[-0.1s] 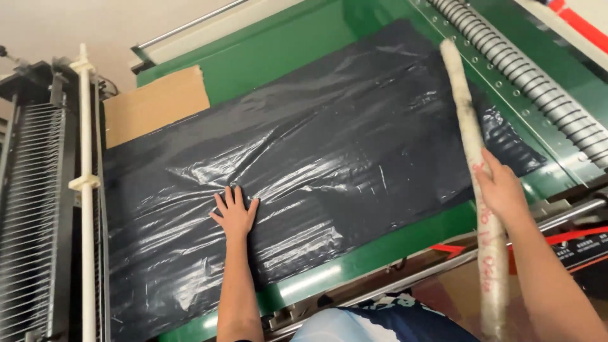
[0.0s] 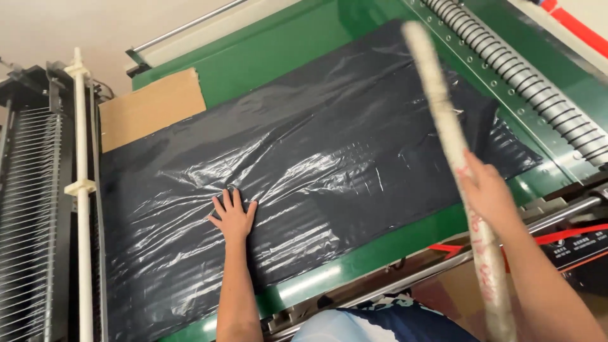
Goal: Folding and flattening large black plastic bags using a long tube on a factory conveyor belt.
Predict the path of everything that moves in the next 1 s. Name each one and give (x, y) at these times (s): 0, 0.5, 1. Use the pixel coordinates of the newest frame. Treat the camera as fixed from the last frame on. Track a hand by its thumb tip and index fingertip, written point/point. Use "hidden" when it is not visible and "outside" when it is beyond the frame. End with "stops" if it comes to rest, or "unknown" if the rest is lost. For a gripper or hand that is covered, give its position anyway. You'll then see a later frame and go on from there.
long white tube with red writing: (467, 181) (332, 191) (238, 264)
left hand: (254, 201)/(235, 190) (196, 211)/(181, 201) (160, 248)/(148, 240)
right hand: (463, 176)/(466, 154) (361, 216)/(347, 191) (296, 279)/(277, 262)

